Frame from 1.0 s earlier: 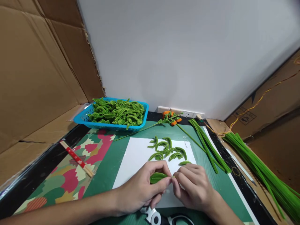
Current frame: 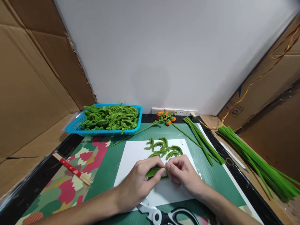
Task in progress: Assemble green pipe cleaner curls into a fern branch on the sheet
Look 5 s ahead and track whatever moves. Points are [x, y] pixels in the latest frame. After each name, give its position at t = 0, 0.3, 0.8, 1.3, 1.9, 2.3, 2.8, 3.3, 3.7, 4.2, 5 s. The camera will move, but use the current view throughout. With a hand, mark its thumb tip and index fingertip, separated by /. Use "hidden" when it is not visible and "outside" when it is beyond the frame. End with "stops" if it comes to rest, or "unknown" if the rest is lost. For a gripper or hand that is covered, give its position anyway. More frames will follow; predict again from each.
green pipe cleaner leaf: [156, 172] [159, 171] [157, 171] [158, 170] [165, 162] [165, 170] [169, 170] [169, 172] [168, 169] [170, 169] [169, 171]
left hand: [163, 169]/[164, 174] [162, 171]/[166, 175] [168, 168]/[165, 172] [165, 168]/[167, 172] [166, 164]/[162, 176] [171, 174]/[164, 188] [176, 179]/[174, 197] [173, 179]/[172, 198] [171, 175]/[171, 197] [171, 174]/[173, 198] [171, 176]/[169, 206]
right hand: [166, 163]/[172, 179] [166, 163]/[173, 179] [169, 167]/[171, 177] [168, 160]/[174, 175] [176, 157]/[176, 165] [170, 160]/[176, 175] [171, 163]/[172, 171] [172, 166]/[168, 165] [168, 168]/[165, 166] [170, 164]/[166, 159] [174, 168]/[165, 160]

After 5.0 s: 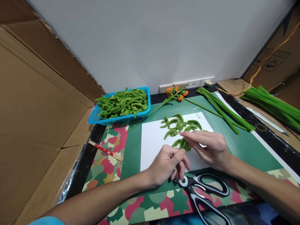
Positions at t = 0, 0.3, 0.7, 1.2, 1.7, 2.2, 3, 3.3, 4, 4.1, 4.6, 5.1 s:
green pipe cleaner leaf: [185, 144] [184, 143] [185, 143] [186, 143] [185, 144] [188, 143] [184, 145] [203, 135] [204, 144] [204, 144] [203, 143] [204, 141]
left hand: [187, 148]/[189, 171] [186, 147]/[189, 170] [188, 149]/[189, 172] [187, 148]/[190, 168] [186, 148]/[188, 169] [186, 150]/[185, 168] [187, 150]/[182, 168] [191, 159]/[191, 177] [192, 162]/[190, 181] [191, 162]/[188, 182] [199, 207]/[186, 214] [197, 203]/[186, 209]
right hand: [189, 140]/[178, 134] [187, 138]/[178, 133] [188, 140]/[178, 134] [192, 139]/[182, 135] [187, 140]/[179, 135] [185, 144]/[178, 144] [188, 146]/[185, 145] [213, 133]/[208, 133] [210, 147]/[201, 140] [209, 148]/[200, 141] [209, 143]/[201, 141] [211, 141]/[205, 139]

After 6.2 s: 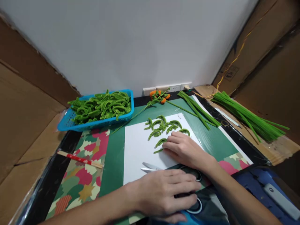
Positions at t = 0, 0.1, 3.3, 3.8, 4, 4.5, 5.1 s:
black and white scissors: [171, 178] [171, 178] [171, 178] [171, 178] [171, 178] [171, 178] [124, 178]
short green pipe cleaner piece: [161, 151] [162, 151] hidden hidden hidden [216, 166] [189, 117]

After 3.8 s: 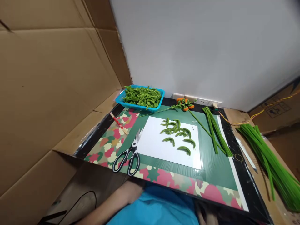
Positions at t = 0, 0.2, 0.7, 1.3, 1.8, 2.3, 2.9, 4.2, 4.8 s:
black and white scissors: [132, 149] [132, 149] [132, 149] [141, 144] [153, 129] [152, 132] [149, 131] stops
short green pipe cleaner piece: hidden hidden [190, 167] [192, 129] [188, 129] [191, 128] [186, 130] [178, 135] [181, 132]

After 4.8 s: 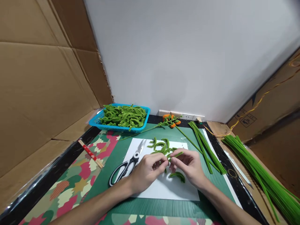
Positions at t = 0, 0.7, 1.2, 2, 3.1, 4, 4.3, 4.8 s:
short green pipe cleaner piece: [175, 156] [175, 162] [174, 164] stops
curved green pipe cleaner bundle: [165, 166] [166, 168] [165, 170] [172, 168] stops
left hand: [168, 162]/[168, 169] [174, 170]/[173, 172] [173, 171]/[172, 174] [171, 168]/[170, 173] [169, 168]/[169, 172] [170, 167]/[171, 169] [171, 170]/[172, 169] [170, 168]/[173, 166]
right hand: [172, 158]/[170, 157] [177, 158]/[175, 154] [178, 161]/[174, 159] [176, 165]/[171, 164] [174, 166]/[171, 169] [175, 167]/[174, 172] [176, 167]/[179, 175] [176, 166]/[174, 170]

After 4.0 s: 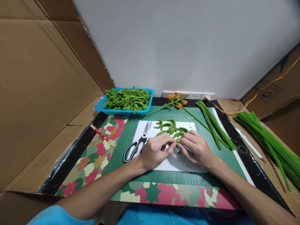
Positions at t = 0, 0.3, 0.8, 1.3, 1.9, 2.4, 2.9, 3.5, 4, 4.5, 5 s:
short green pipe cleaner piece: [178, 142] [177, 143] [178, 142] [174, 139] [170, 136] [175, 140] [177, 142] [179, 144] [176, 138] [175, 137] [173, 139]
curved green pipe cleaner bundle: [178, 146] [178, 147] [179, 145] [173, 146] [171, 142] [172, 144] [173, 145] [176, 144] [173, 142] [172, 142] [170, 144]
left hand: [175, 144]/[176, 146] [176, 147]/[177, 146] [175, 145]/[177, 143] [174, 143]/[176, 139] [173, 138]/[173, 133] [178, 141]/[174, 140] [178, 141]/[177, 142] [180, 149]/[178, 146] [174, 141]/[176, 139] [171, 139]/[174, 138] [173, 140]/[174, 141]
right hand: [179, 144]/[179, 149] [181, 144]/[184, 151] [181, 144]/[179, 147] [182, 143]/[174, 138] [177, 142]/[172, 136] [180, 145]/[175, 143] [181, 146]/[178, 144] [181, 144]/[183, 146] [180, 141]/[178, 141] [178, 140]/[175, 143] [177, 141]/[176, 143]

